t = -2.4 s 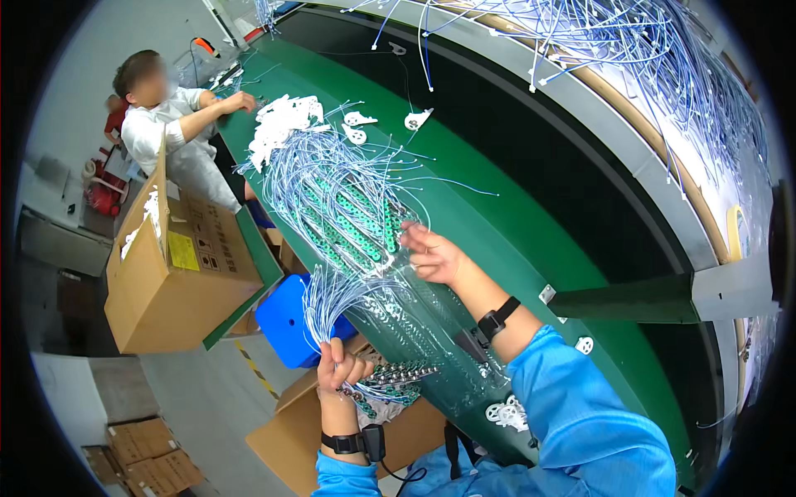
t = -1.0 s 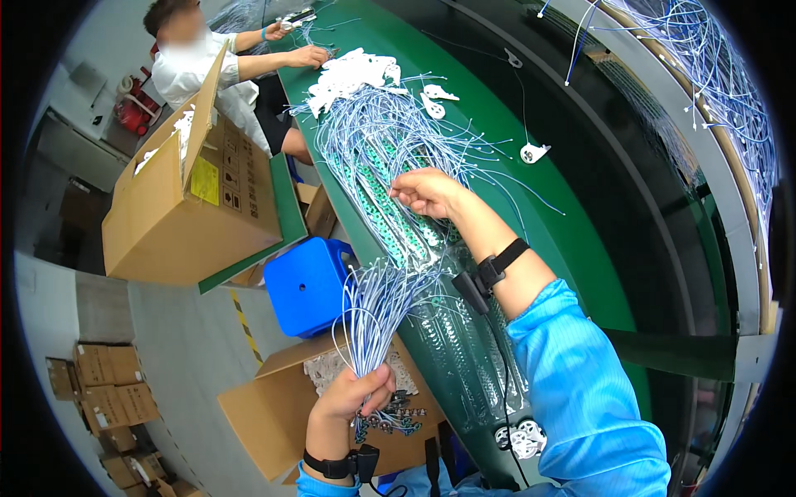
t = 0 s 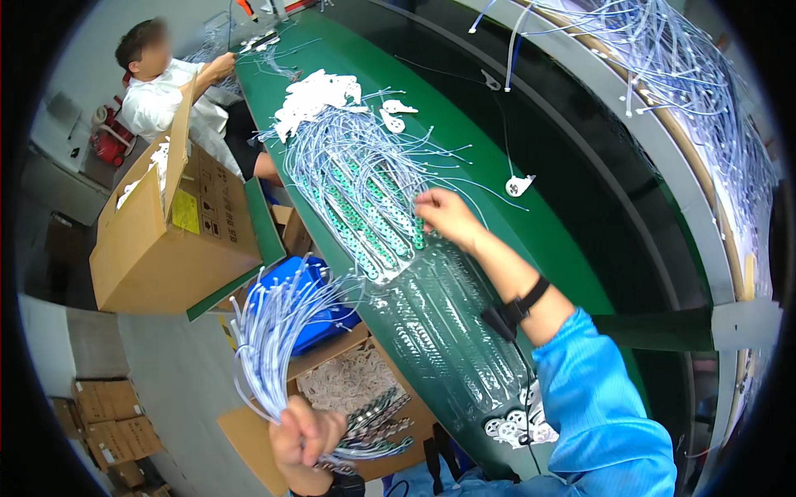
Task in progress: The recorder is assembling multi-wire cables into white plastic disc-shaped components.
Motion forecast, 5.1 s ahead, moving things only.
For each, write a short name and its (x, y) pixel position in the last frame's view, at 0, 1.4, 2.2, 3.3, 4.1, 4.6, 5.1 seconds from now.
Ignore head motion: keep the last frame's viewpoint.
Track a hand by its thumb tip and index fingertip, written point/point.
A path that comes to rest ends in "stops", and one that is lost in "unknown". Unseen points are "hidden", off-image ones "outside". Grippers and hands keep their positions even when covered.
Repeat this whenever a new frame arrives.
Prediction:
bundle of blue-white cables with green circuit boards: (276, 388) outside outside outside outside outside outside
single blue-white cable: (420, 224) (326, 410) outside outside hidden hidden hidden
right hand: (416, 211)/(415, 206) (357, 414)/(356, 397) outside outside outside outside outside

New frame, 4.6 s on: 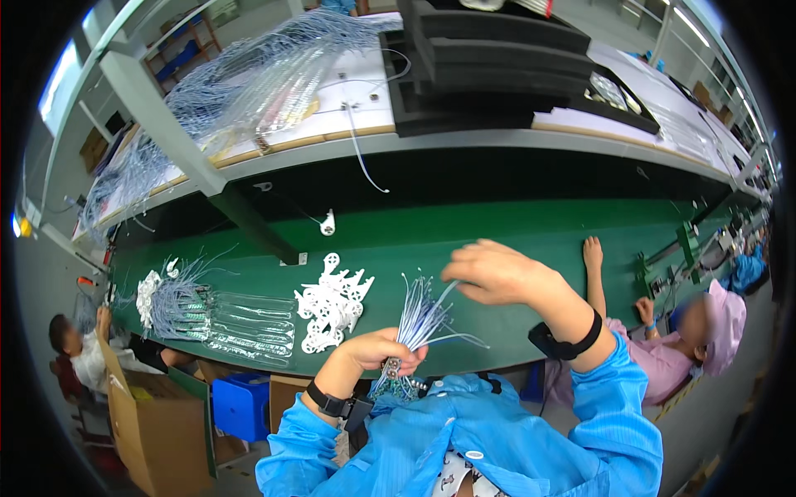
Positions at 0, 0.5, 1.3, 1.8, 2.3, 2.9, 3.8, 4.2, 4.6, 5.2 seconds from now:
bundle of blue-white cables with green circuit boards: (410, 335) (406, 364) (431, 316) (432, 318) (425, 315) (428, 310) (432, 307) (427, 311) (436, 309) (422, 318)
left hand: (414, 360)/(419, 358) (407, 377)/(413, 379) (435, 319)/(438, 316) (416, 353)/(416, 341) (433, 388)/(427, 372) (432, 391)/(428, 386) (434, 374)/(431, 366) (433, 376)/(433, 365) (415, 390)/(422, 388) (409, 298)/(422, 303)
right hand: (470, 292)/(449, 279) (436, 366)/(419, 346) (440, 340)/(444, 340) (431, 351)/(432, 352) (420, 349)/(421, 350) (427, 351)/(429, 351) (432, 347)/(433, 346) (426, 339)/(427, 338) (427, 316)/(429, 318) (410, 337)/(410, 337)

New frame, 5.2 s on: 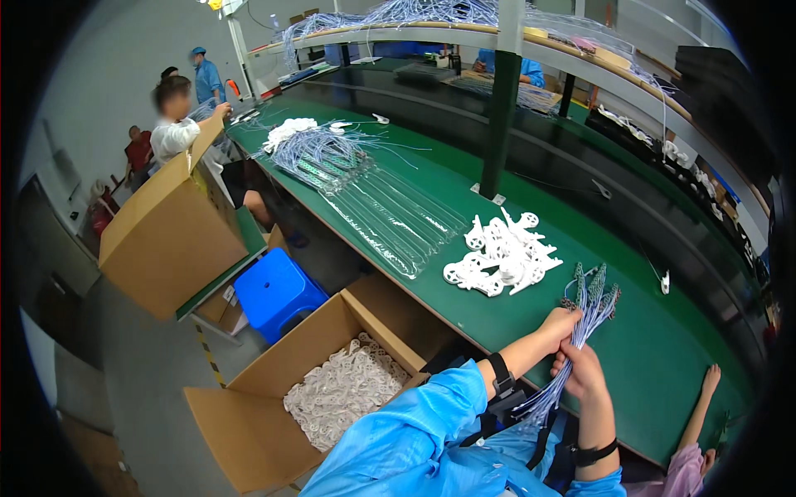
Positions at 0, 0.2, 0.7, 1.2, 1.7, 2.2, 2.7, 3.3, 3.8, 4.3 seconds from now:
bundle of blue-white cables with green circuit boards: (580, 334) (572, 333) (568, 338) (556, 346) (581, 327) stops
short circuit board strip with wires: hidden hidden (559, 291) (546, 285) (520, 303) (552, 344) (563, 341) (562, 347) (575, 340) (585, 346)
left hand: (579, 306)/(583, 321) (570, 307)/(562, 316) (560, 303)/(550, 311) (547, 297)/(541, 308) (524, 319)/(532, 313) (547, 366)/(550, 353) (544, 335)/(550, 335) (546, 346)/(555, 342) (556, 335)/(551, 333) (565, 358)/(567, 349)
right hand: (565, 341)/(564, 342) (559, 335)/(557, 335) (559, 347)/(557, 342) (568, 362)/(572, 352) (573, 360)/(580, 349) (557, 357)/(558, 343) (564, 358)/(567, 337) (566, 353)/(557, 349) (565, 342)/(559, 333) (590, 340)/(586, 334)

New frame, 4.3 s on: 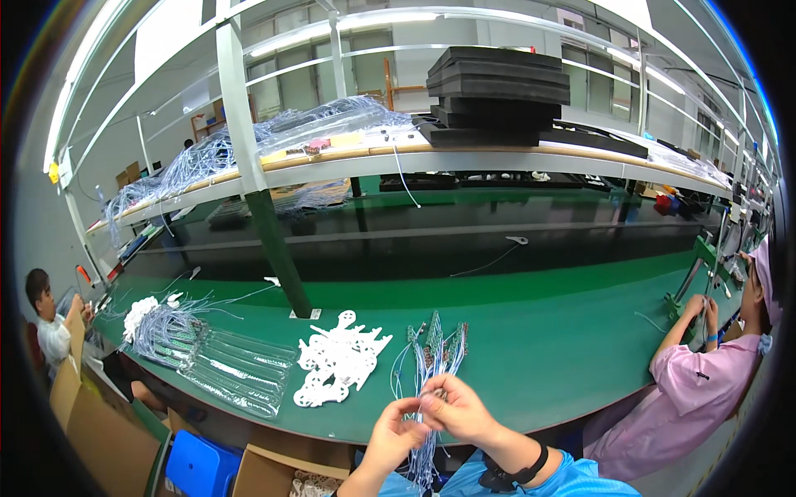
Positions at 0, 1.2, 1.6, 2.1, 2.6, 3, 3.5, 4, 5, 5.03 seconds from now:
short circuit board strip with wires: (425, 404) (515, 345) (495, 342) stops
long circuit board strip with wires: hidden hidden (455, 346) (445, 343) (441, 381) (443, 383) (456, 390) (461, 399) (471, 382) (473, 378)
left hand: (421, 419)/(422, 409) (460, 386)/(451, 380) (449, 361)/(435, 358) (443, 375)/(443, 372) (442, 371)/(446, 362) (442, 371)/(447, 365) (455, 376)/(458, 372) (457, 377)/(468, 379) (485, 355)/(484, 365) (488, 351)/(487, 360)
right hand: (426, 397)/(423, 393) (507, 330)/(512, 329) (484, 338)/(489, 327) (450, 364)/(445, 352) (469, 400)/(464, 377) (471, 386)/(464, 381) (474, 389)/(467, 381) (475, 387)/(471, 383) (503, 360)/(499, 367) (506, 354)/(503, 362)

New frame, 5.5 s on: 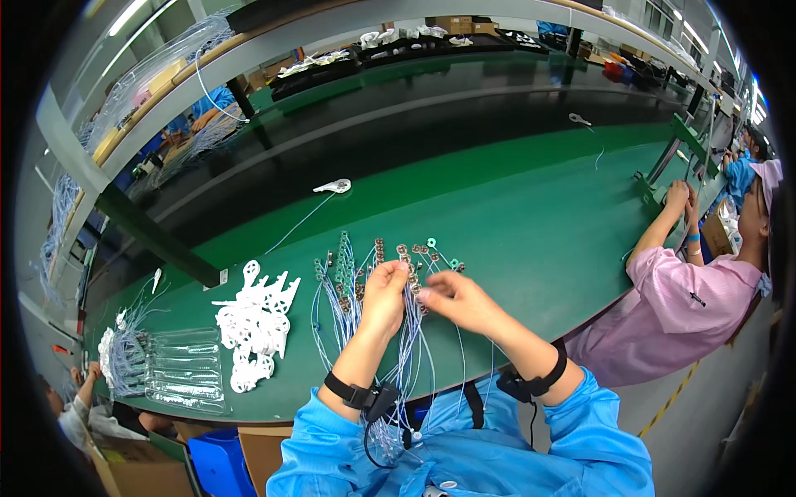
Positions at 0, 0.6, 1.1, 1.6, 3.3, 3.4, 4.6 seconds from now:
long circuit board strip with wires: (409, 283) (402, 294) (395, 287) (399, 278) (431, 292) (431, 289) (322, 340)
left hand: (402, 264)/(405, 261) (393, 277)/(404, 276) (410, 286)/(413, 282) (404, 268)/(413, 268) (418, 278)/(426, 281) (418, 281)/(424, 281) (317, 330)/(323, 329)
right hand: (422, 297)/(429, 281) (426, 309)/(423, 286) (422, 305)/(421, 302) (433, 280)/(444, 266) (430, 296)/(429, 284) (432, 295)/(431, 283) (321, 340)/(332, 339)

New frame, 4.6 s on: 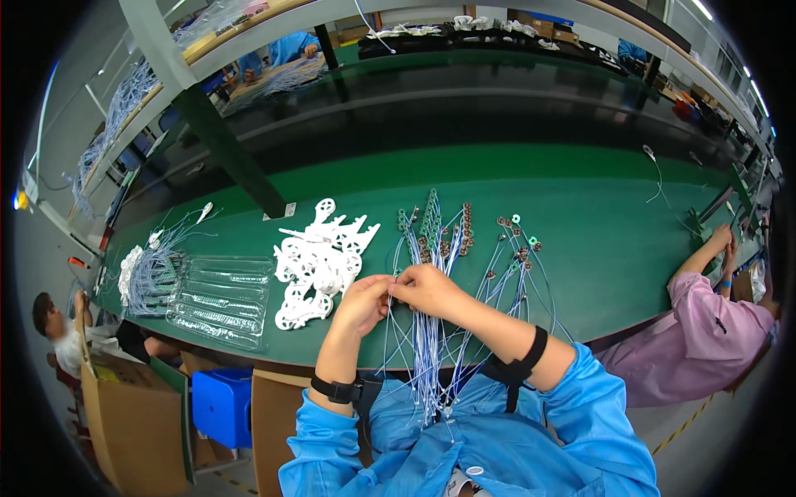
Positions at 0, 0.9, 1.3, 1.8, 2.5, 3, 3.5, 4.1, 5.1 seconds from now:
long circuit board strip with wires: hidden (411, 242) (416, 243) (480, 257) (492, 268) (497, 271) (496, 267) (506, 264) (494, 270)
left hand: (387, 280)/(392, 281) (414, 248)/(400, 250) (414, 253)/(414, 246) (478, 262)/(474, 247) (487, 261)/(493, 260) (484, 253)/(490, 255) (492, 252)/(496, 256) (502, 252)/(507, 251) (413, 225)/(397, 233)
right hand: (394, 290)/(402, 291) (518, 244)/(520, 244) (469, 261)/(464, 250) (486, 281)/(491, 266) (501, 279)/(498, 275) (503, 276)/(500, 273) (505, 273)/(502, 263) (506, 272)/(505, 267) (507, 272)/(510, 259)

